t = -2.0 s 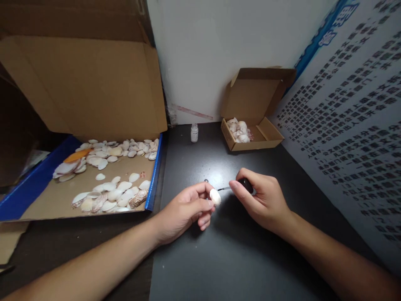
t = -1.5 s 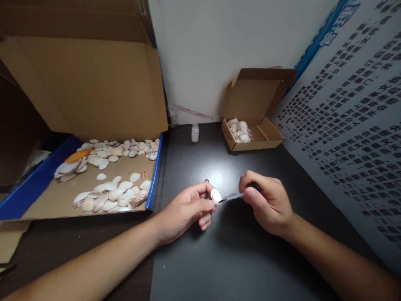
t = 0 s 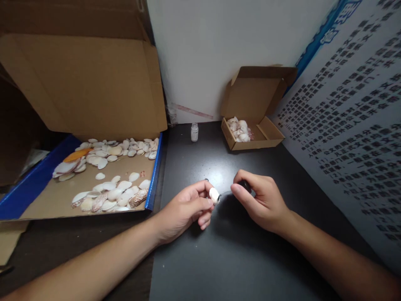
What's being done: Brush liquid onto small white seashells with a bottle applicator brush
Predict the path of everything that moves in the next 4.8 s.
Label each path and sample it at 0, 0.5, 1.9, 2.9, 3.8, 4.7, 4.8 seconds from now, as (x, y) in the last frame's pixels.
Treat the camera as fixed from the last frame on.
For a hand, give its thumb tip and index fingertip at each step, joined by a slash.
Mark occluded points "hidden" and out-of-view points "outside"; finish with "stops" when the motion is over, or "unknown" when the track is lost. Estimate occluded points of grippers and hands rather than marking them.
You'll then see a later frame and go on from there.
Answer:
small white seashell: (214, 195) (214, 195) (211, 189) stops
left hand: (220, 202)/(214, 200) (219, 201)/(213, 200) (216, 192)/(211, 194) (218, 200)/(209, 196) stops
right hand: (230, 186)/(241, 198) (233, 185)/(244, 197) (230, 182)/(238, 192) (233, 186)/(240, 193) (230, 196)/(240, 201) (241, 181)/(245, 193) (242, 182)/(243, 191)

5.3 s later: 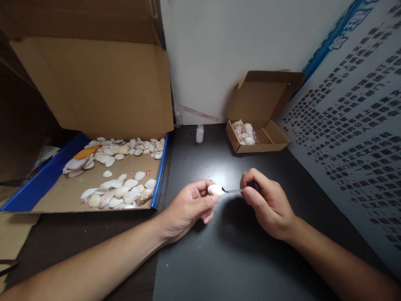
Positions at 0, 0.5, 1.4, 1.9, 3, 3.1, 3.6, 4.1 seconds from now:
small white seashell: (216, 190) (217, 194) (217, 194) (218, 195) stops
left hand: (226, 197)/(219, 196) (228, 205)/(219, 201) (227, 204)/(218, 200) (228, 205)/(219, 202) stops

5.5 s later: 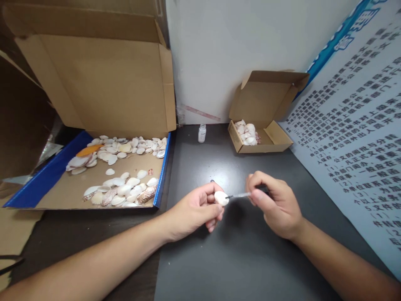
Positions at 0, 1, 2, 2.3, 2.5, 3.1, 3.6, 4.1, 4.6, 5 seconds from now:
right hand: (246, 186)/(254, 200) (245, 186)/(256, 198) (243, 192)/(255, 203) (243, 187)/(255, 199) (239, 193)/(250, 201) (240, 198)/(251, 207) (240, 192)/(250, 203) (244, 189)/(254, 202) (243, 194)/(254, 207) (241, 198)/(253, 209)

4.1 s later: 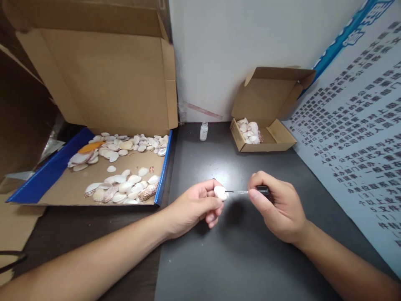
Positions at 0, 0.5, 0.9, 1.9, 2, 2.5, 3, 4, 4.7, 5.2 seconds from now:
left hand: (229, 205)/(221, 200) (229, 205)/(222, 200) (229, 205)/(223, 199) (231, 205)/(223, 200) (231, 204)/(223, 200) (231, 204)/(223, 200) (232, 199)/(223, 199) (227, 194)/(220, 198) (230, 196)/(220, 196) (230, 198)/(220, 196)
right hand: (246, 188)/(256, 201) (245, 193)/(256, 206) (244, 197)/(256, 209) (247, 186)/(258, 199) (247, 187)/(256, 200) (244, 187)/(255, 199) (246, 187)/(256, 200) (243, 189)/(253, 200) (244, 184)/(254, 196) (241, 188)/(250, 199)

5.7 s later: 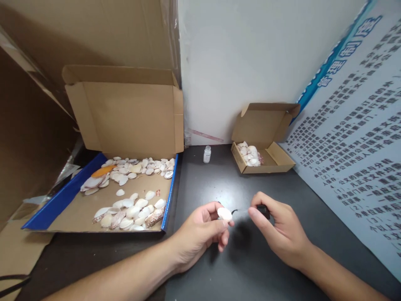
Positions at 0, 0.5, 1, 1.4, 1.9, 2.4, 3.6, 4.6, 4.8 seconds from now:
small white seashell: (225, 214) (226, 214) (225, 215) (224, 214) (225, 214) (226, 217) (226, 219) (226, 220) (228, 223)
black-capped applicator brush: (257, 209) (260, 213) (256, 221) (260, 207) (259, 213) (256, 218) (258, 219) (259, 219) (260, 214)
left hand: (237, 223)/(229, 221) (238, 223)/(228, 221) (238, 224)/(226, 223) (238, 223)/(224, 221) (238, 225)/(225, 222) (235, 231)/(225, 224) (234, 232)/(225, 225) (234, 232)/(225, 225) (235, 236)/(227, 229)
right hand: (248, 208)/(259, 221) (253, 210)/(262, 224) (247, 222)/(260, 233) (250, 206)/(259, 219) (251, 212)/(260, 223) (248, 217)/(258, 228) (248, 213)/(261, 226) (249, 219)/(262, 231) (250, 213)/(265, 228)

